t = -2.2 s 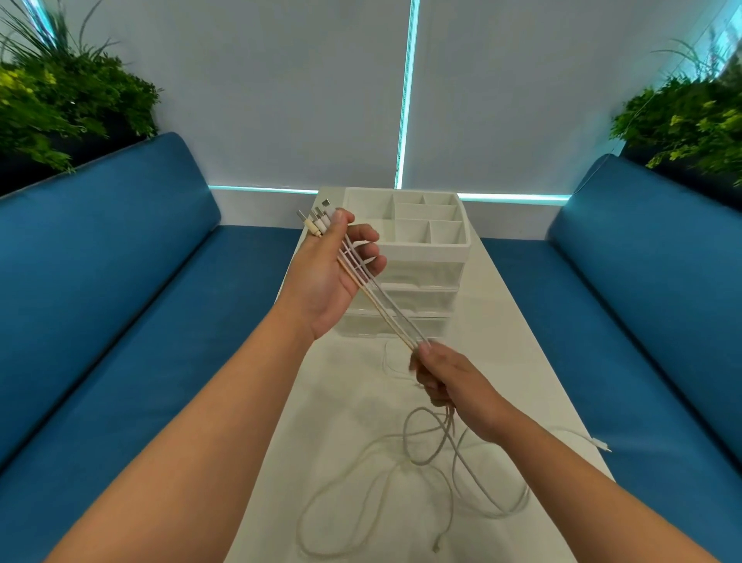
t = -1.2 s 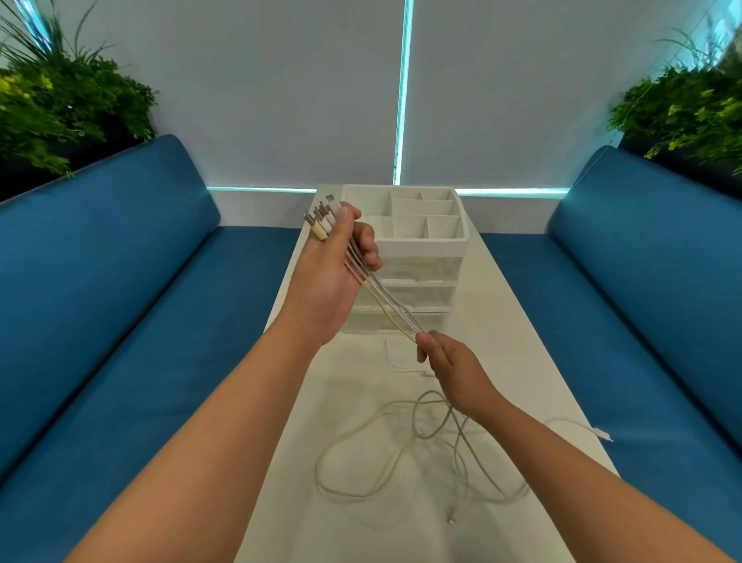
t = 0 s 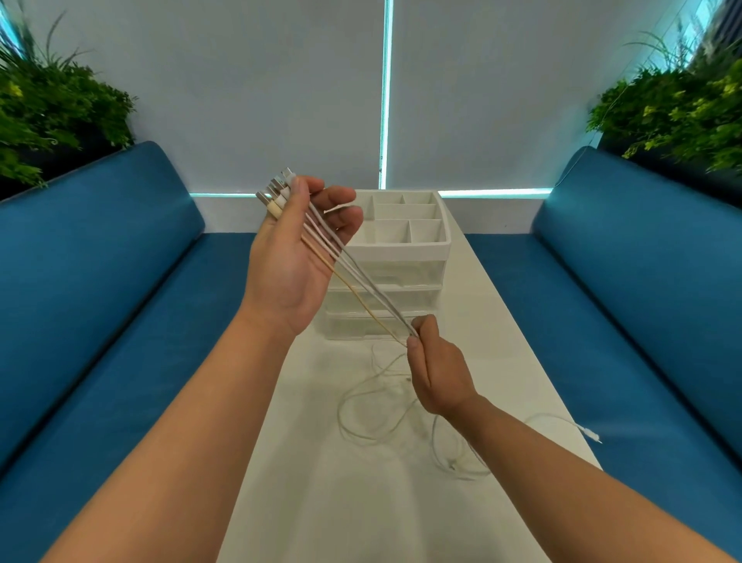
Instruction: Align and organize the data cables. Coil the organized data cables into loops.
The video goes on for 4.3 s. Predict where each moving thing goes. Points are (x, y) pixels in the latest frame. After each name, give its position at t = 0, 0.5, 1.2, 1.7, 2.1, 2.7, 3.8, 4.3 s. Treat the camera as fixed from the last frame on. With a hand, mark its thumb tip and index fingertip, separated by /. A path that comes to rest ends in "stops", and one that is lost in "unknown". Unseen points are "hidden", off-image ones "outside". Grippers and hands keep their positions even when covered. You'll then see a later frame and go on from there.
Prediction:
bundle of white data cables: (399, 319) (389, 314) (381, 317) (374, 309) (364, 301) (380, 306) (356, 292) (365, 297)
left hand: (297, 183)/(325, 188) (295, 195)/(317, 203) (263, 169)/(286, 178) (343, 209)/(365, 226) (283, 193)/(303, 202) (350, 259)/(404, 263) (312, 228)/(338, 244) (312, 227)/(338, 243)
right hand: (410, 336)/(409, 340) (398, 322)/(414, 358) (392, 323)/(393, 339) (360, 319)/(356, 286) (370, 307)/(363, 332) (348, 255)/(339, 284) (366, 291)/(354, 324) (369, 312)/(349, 310)

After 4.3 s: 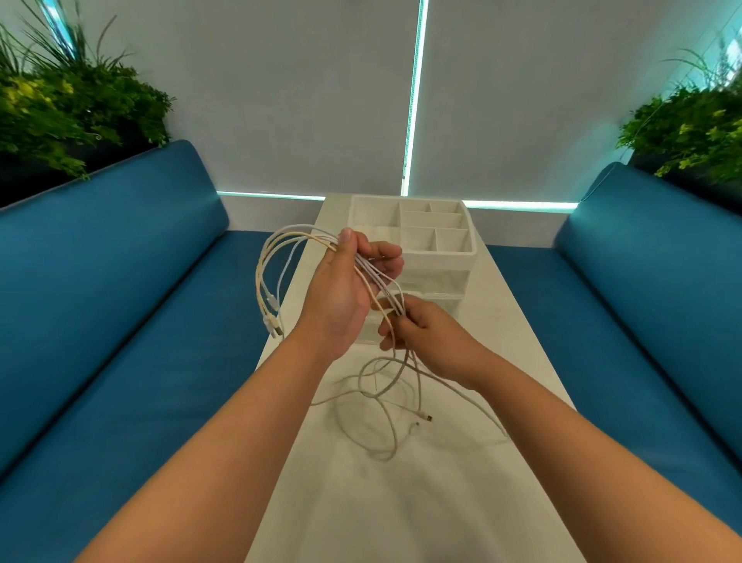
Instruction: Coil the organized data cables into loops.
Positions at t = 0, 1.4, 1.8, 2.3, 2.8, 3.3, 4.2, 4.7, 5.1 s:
bundle of white data cables: (393, 302) (390, 314) (383, 290) (392, 288) (396, 303) (391, 300) (380, 303) stops
left hand: (346, 230)/(370, 247) (343, 242)/(365, 267) (343, 229)/(362, 252) (354, 232)/(387, 240) (354, 234)/(375, 252) (343, 236)/(358, 265) (320, 233)/(332, 261) (339, 232)/(352, 263) (354, 245)/(391, 258)
right hand: (394, 318)/(375, 314) (385, 315)/(377, 323) (384, 278)/(413, 321) (397, 293)/(388, 314) (405, 325)/(405, 340) (405, 323)/(409, 296) (402, 328)/(399, 333) (392, 313)/(387, 321) (406, 328)/(396, 323)

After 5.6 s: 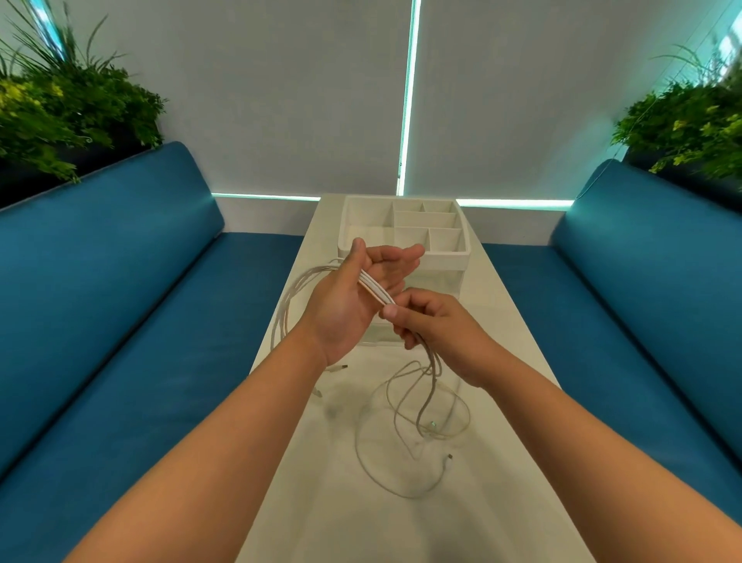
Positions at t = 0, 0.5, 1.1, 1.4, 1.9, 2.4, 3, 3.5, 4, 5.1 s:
bundle of white data cables: (379, 294) (386, 290) (389, 270) (423, 252) (423, 278) (422, 261) (409, 279) (408, 277) (399, 281) (415, 279)
left hand: (362, 243)/(407, 258) (394, 252)/(427, 243) (385, 235)/(396, 269) (408, 251)/(414, 286) (410, 263)/(420, 283) (399, 270)/(405, 300) (407, 272)/(399, 306) (393, 286)/(408, 301) (391, 276)/(382, 312) (368, 304)/(380, 327)
right hand: (384, 311)/(384, 318) (389, 284)/(389, 311) (390, 265)/(409, 289) (425, 238)/(452, 256) (393, 231)/(405, 269) (406, 220)/(446, 254) (377, 238)/(416, 282) (383, 248)/(402, 277) (360, 252)/(397, 279) (410, 248)/(448, 275)

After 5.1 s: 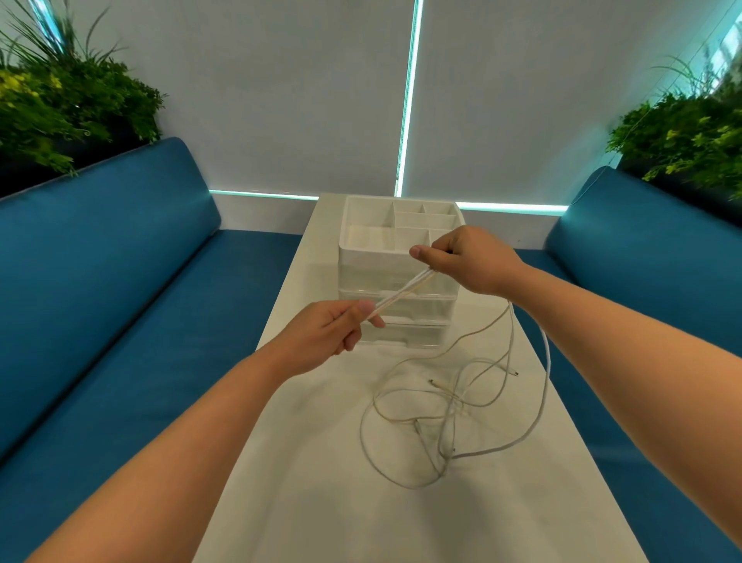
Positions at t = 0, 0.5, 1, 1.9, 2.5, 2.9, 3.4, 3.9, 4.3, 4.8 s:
bundle of white data cables: (417, 279) (389, 316) (380, 332) (382, 343) (402, 347) (417, 351) (404, 320) (385, 306) stops
left hand: (371, 302)/(381, 325) (370, 322)/(383, 339) (381, 348)/(385, 333) (366, 372)/(347, 385) (369, 373)/(363, 386) (378, 367)/(353, 397) (356, 356)/(371, 374) (381, 270)/(383, 324) (354, 297)/(333, 341) (375, 282)/(385, 320)
right hand: (412, 248)/(449, 275) (365, 290)/(406, 308) (356, 304)/(388, 324) (361, 318)/(402, 330) (396, 313)/(432, 332) (420, 312)/(445, 335) (405, 272)/(425, 306) (377, 272)/(395, 303) (385, 277)/(399, 307) (381, 303)/(401, 325)

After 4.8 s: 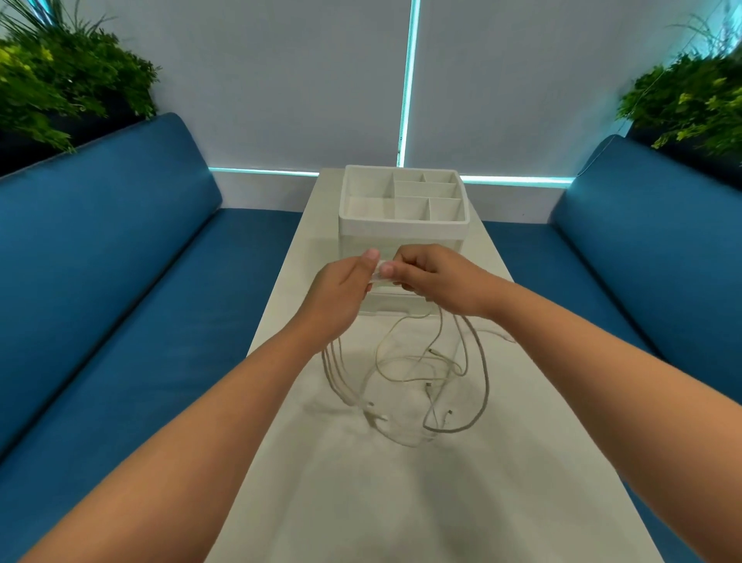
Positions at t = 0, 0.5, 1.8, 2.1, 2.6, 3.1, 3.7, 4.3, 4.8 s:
bundle of white data cables: (379, 272) (390, 290) (383, 263) (381, 259) (385, 267) (382, 271) (388, 284) (372, 252) (381, 244)
left hand: (374, 245)/(384, 283) (382, 286)/(376, 303) (364, 251)/(366, 270) (366, 254)/(367, 270) (362, 253)/(362, 273) (360, 255)/(361, 273) (370, 266)/(372, 283) (354, 244)/(356, 268) (379, 187)/(384, 244)
right hand: (380, 265)/(399, 287) (396, 293)/(396, 297) (396, 271)/(413, 274) (398, 255)/(407, 264) (395, 252)/(412, 282) (401, 271)/(397, 289) (401, 301)/(432, 300) (385, 241)/(392, 264) (372, 226)/(370, 246)

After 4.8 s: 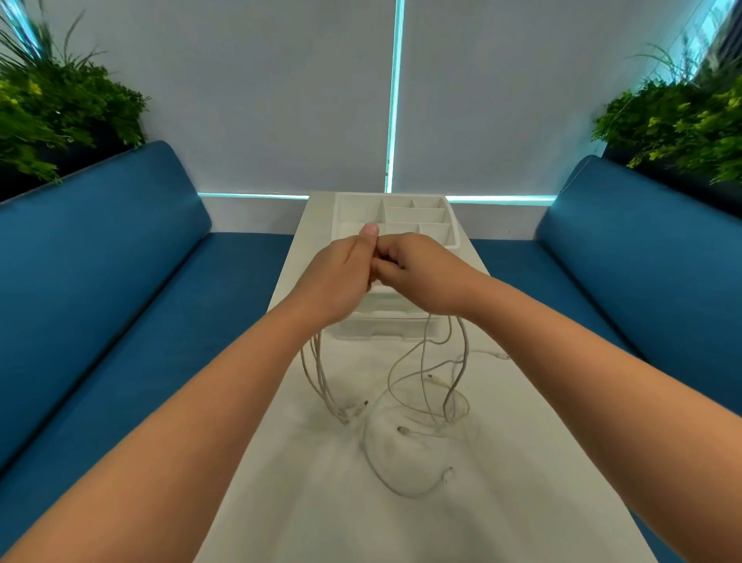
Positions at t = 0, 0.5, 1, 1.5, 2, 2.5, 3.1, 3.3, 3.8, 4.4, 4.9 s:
bundle of white data cables: (376, 276) (379, 277) (382, 275) (379, 276) (378, 285) (381, 288) (373, 280) (369, 275) (375, 279) (381, 250) (425, 230)
left hand: (372, 220)/(378, 276) (376, 232)/(349, 286) (362, 256)/(360, 276) (359, 253)/(357, 281) (358, 256)/(357, 281) (362, 263)/(358, 286) (344, 264)/(333, 302) (327, 251)/(306, 294) (327, 246)/(315, 288) (337, 231)/(361, 274) (430, 191)/(419, 252)
right hand: (366, 259)/(365, 279) (395, 277)/(423, 307) (395, 281)/(404, 295) (400, 271)/(389, 282) (399, 286)/(397, 298) (399, 274)/(403, 300) (400, 267)/(435, 290) (410, 272)/(414, 290) (420, 272)/(436, 296) (415, 220)/(419, 244) (417, 228)/(414, 254)

